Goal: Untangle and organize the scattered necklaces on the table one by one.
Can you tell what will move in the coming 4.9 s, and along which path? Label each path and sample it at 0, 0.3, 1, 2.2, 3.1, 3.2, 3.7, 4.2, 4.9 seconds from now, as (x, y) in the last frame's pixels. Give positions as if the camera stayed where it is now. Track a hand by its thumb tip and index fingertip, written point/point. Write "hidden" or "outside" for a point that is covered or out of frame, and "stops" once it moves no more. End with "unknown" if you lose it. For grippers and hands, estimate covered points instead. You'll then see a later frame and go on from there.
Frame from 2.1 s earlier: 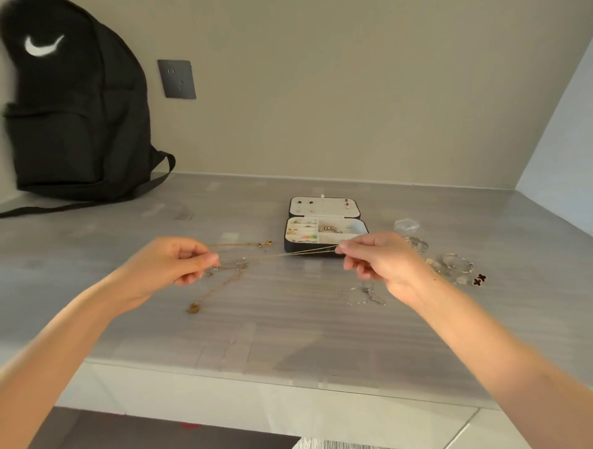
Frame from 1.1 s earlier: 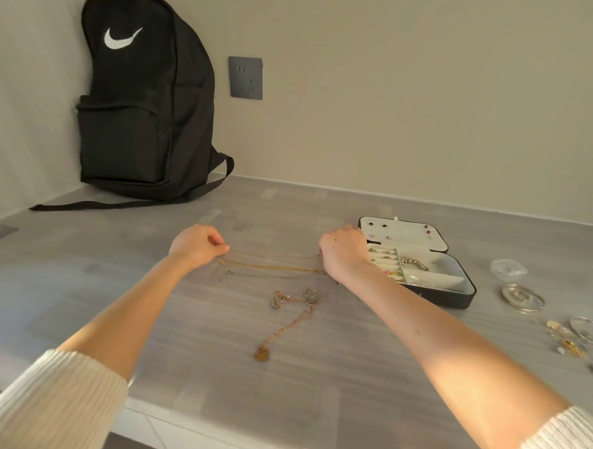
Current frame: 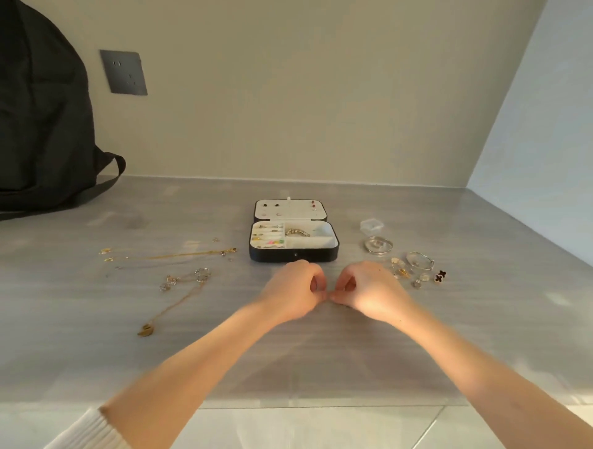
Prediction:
thin silver necklace with small charm: (329, 298) (340, 293) (360, 274) (342, 293) (337, 292) (331, 296) (333, 270) (316, 285) (308, 257)
left hand: (330, 291)/(324, 287) (330, 291)/(329, 285) (362, 293)/(362, 280) (347, 258)/(349, 269) (320, 268)/(318, 281) (320, 262)/(322, 284) (346, 265)/(315, 270) (331, 235)/(308, 256) (280, 239)/(280, 274)
right hand: (325, 293)/(334, 291) (337, 281)/(338, 284) (357, 258)/(360, 261) (339, 288)/(342, 287) (354, 279)/(359, 275) (353, 289)/(356, 284) (303, 300)/(314, 295) (322, 301)/(312, 292) (344, 271)/(340, 278)

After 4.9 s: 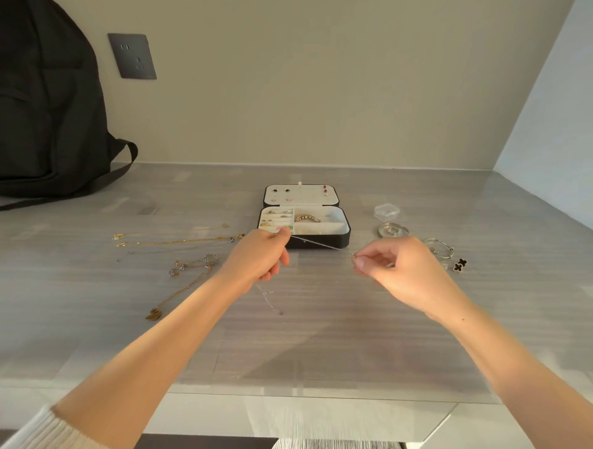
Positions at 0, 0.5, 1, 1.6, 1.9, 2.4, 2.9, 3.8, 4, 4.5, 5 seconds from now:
thin silver necklace with small charm: (315, 243) (324, 250) (227, 259) (135, 257) (124, 275) (156, 276) stops
rose gold necklace with swan pendant: (181, 291) (181, 291) (181, 291) (181, 291) (181, 291) (181, 291) (184, 281) (325, 319) (329, 317) (308, 314) (309, 316)
silver chain with oval pendant: (193, 265) (193, 265) (193, 265) (193, 265) (193, 265) (193, 265) (217, 263) (357, 328) (357, 329) (357, 330) (352, 321)
left hand: (288, 225)/(288, 261) (304, 261)/(302, 276) (184, 262)/(170, 284) (62, 263)/(63, 281) (53, 267)/(46, 273) (123, 254)/(119, 261) (198, 257)/(204, 253) (303, 294)/(312, 291) (316, 303)/(321, 293) (322, 294)/(323, 292) (327, 269)/(327, 275)
right hand: (354, 258)/(349, 265) (383, 227)/(376, 227) (277, 227)/(284, 228) (185, 241)/(172, 242) (159, 268)/(150, 268) (210, 248)/(210, 254) (229, 256)/(230, 250) (358, 311)/(370, 322) (344, 299)/(353, 302) (319, 314)/(324, 303) (329, 287)/(330, 291)

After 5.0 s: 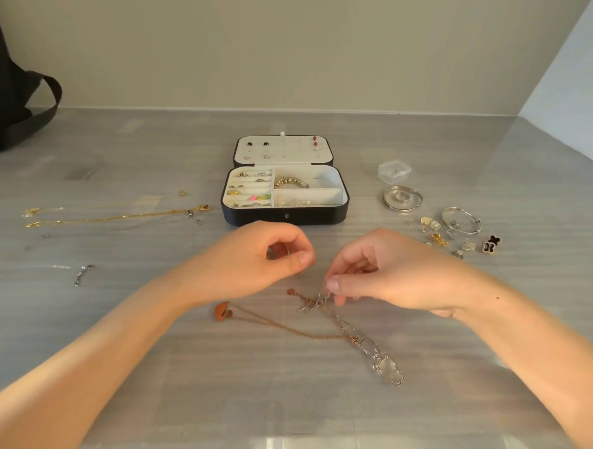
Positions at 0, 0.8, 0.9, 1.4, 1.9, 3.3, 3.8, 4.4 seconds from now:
rose gold necklace with swan pendant: (292, 328) (299, 324) (298, 324) (318, 328) (321, 327) (318, 319) (325, 309) (328, 313)
silver chain with oval pendant: (352, 333) (356, 333) (355, 333) (360, 332) (358, 327) (355, 314) (363, 303) (362, 304)
left hand: (317, 259)/(317, 268) (326, 273)/(328, 279) (323, 269)/(326, 275) (312, 278)/(339, 292) (283, 280)/(336, 305) (274, 280)/(330, 302) (276, 284)/(326, 306) (326, 293)/(323, 302)
right hand: (320, 285)/(321, 292) (344, 258)/(342, 260) (347, 259)/(347, 262) (338, 251)/(340, 251) (328, 310)/(335, 301) (338, 305)/(343, 306) (376, 300)/(378, 308) (361, 301)/(370, 305)

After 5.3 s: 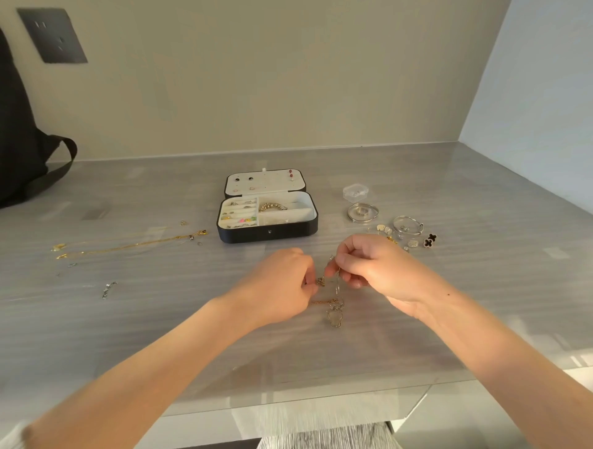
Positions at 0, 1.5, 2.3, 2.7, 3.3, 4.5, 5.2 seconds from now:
rose gold necklace with swan pendant: (318, 298) (307, 282) (316, 290) (314, 295) (316, 299) (318, 317) (320, 310)
silver chain with oval pendant: (336, 298) (332, 291) (339, 277) (339, 284) (343, 291) stops
left hand: (320, 278)/(315, 277) (291, 254)/(293, 256) (307, 278)/(302, 282) (298, 277)/(302, 269) (308, 269)/(307, 276) (311, 279)/(311, 286) (313, 280)/(317, 270)
right hand: (334, 258)/(337, 264) (340, 256)/(336, 240) (335, 302)/(338, 297) (348, 310)/(360, 315) (361, 262)/(362, 272) (336, 268)/(336, 257) (326, 237)/(329, 246)

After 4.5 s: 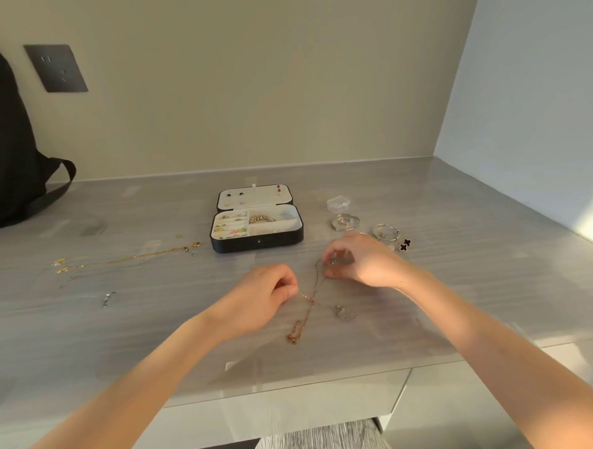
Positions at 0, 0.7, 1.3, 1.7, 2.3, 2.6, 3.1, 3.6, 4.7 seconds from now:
rose gold necklace with swan pendant: (304, 317) (305, 309) (305, 302) (306, 309) (304, 321) (310, 308) (313, 303) (312, 302) (307, 295)
silver chain with oval pendant: (325, 290) (323, 293) (320, 294) (312, 269) (307, 275) (299, 296) (326, 294) (324, 295) (323, 264)
left hand: (297, 282)/(297, 288) (298, 282)/(302, 273) (293, 273)/(297, 264) (314, 259)/(318, 253) (310, 259)/(314, 251) (306, 253)/(317, 248) (316, 250)/(327, 244) (313, 251)/(317, 247) (293, 259)/(293, 266)
right hand: (320, 272)/(320, 263) (310, 244)/(313, 251) (311, 239)/(297, 244) (299, 284)/(298, 284) (291, 308)/(277, 306) (297, 287)/(291, 287) (317, 290)/(312, 283) (345, 286)/(323, 280) (351, 201)/(350, 211)

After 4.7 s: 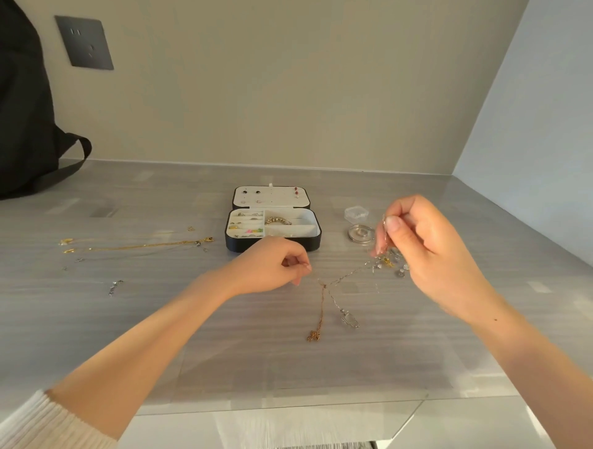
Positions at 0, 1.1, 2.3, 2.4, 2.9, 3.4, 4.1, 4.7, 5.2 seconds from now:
rose gold necklace with swan pendant: (322, 306) (329, 300) (306, 277) (306, 275) (301, 283) (304, 280) (296, 294) (306, 293) (315, 288)
silver chain with oval pendant: (348, 279) (377, 277) (327, 296) (326, 295) (322, 295) (324, 302) (325, 293) (332, 290) (334, 285)
left hand: (310, 267)/(309, 274) (317, 266)/(318, 275) (303, 249)/(293, 263) (300, 249)/(292, 264) (300, 251)/(292, 266) (304, 251)/(297, 265) (284, 276)/(288, 273) (304, 291)/(305, 294) (315, 288)/(312, 292)
right hand: (386, 216)/(384, 226) (422, 212)/(420, 224) (340, 265)/(340, 267) (339, 269)/(340, 272) (325, 275)/(330, 282) (305, 282)/(307, 269) (322, 302)/(322, 281) (335, 301)/(322, 295) (339, 297)/(327, 298)

